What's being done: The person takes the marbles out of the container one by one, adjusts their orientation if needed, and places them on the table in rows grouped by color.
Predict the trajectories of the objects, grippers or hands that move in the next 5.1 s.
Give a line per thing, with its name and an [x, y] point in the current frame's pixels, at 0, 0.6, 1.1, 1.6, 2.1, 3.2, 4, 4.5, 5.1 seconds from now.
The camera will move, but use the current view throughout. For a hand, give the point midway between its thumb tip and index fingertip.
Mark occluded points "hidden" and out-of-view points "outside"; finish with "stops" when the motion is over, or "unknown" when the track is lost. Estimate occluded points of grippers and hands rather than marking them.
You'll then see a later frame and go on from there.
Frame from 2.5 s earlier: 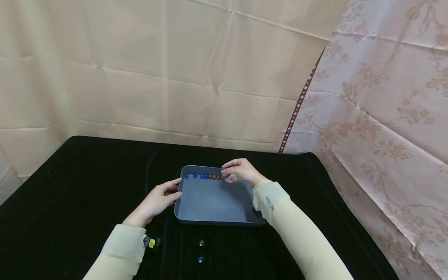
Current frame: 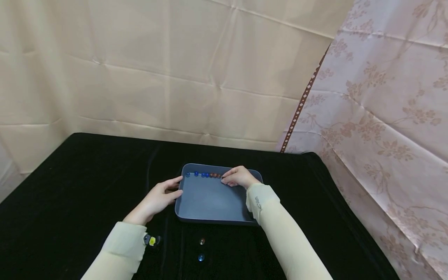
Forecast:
red glass marble: hidden hidden [223, 174] [224, 172] [227, 172] [228, 189] [227, 210] [222, 224] [216, 237]
right hand: [222, 180] [222, 180] [223, 175] [224, 171] [227, 173] [228, 191] [225, 211] [221, 226] [216, 239]

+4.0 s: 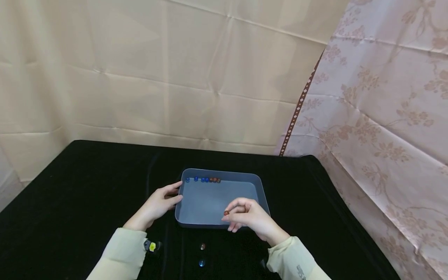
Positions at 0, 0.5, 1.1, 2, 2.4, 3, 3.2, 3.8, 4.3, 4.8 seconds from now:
red glass marble: [226, 213] [221, 227] [216, 241] [214, 245] stops
right hand: [225, 215] [221, 230] [216, 242] [214, 247] [213, 247] [212, 247] [212, 246] [213, 235] [213, 222] [215, 203]

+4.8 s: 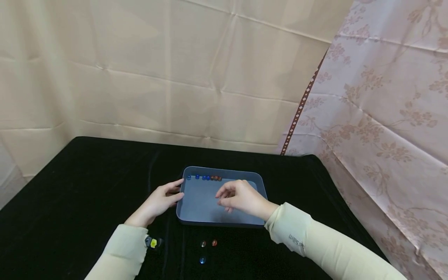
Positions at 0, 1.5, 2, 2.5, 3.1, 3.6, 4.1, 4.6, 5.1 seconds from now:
right hand: [217, 201] [224, 176] [222, 175] [221, 175] [219, 178] stops

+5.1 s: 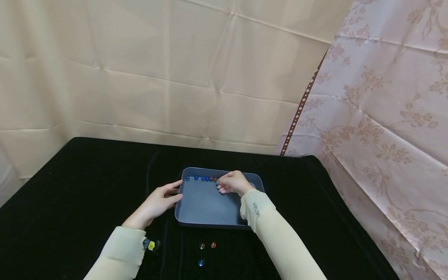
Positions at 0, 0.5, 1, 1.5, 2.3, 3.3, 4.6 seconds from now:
red glass marble: hidden hidden [223, 172] [225, 172] [225, 182] [222, 207] [224, 238]
right hand: [218, 182] [218, 176] [223, 168] [227, 168] [224, 182] [221, 209] [223, 240]

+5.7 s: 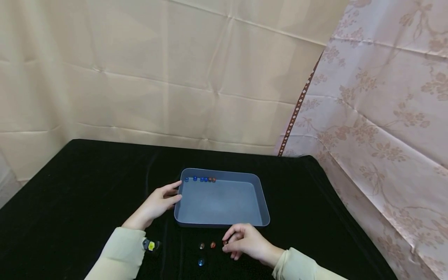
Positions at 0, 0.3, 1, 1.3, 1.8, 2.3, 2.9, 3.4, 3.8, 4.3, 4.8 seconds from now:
right hand: [225, 244] [224, 246] [222, 246] [222, 246] [222, 245] [221, 246] [223, 244] [223, 237] [223, 228] [223, 211] [223, 199]

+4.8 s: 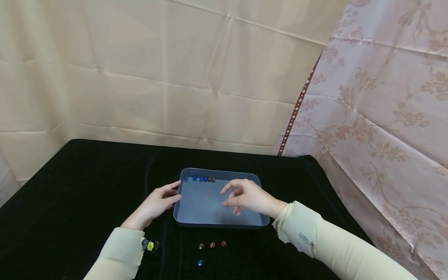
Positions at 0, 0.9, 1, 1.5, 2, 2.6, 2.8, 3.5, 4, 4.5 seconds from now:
right hand: [222, 199] [223, 183] [223, 183] [223, 179] [221, 177] [219, 176] [217, 176] [214, 178] [212, 180] [212, 182]

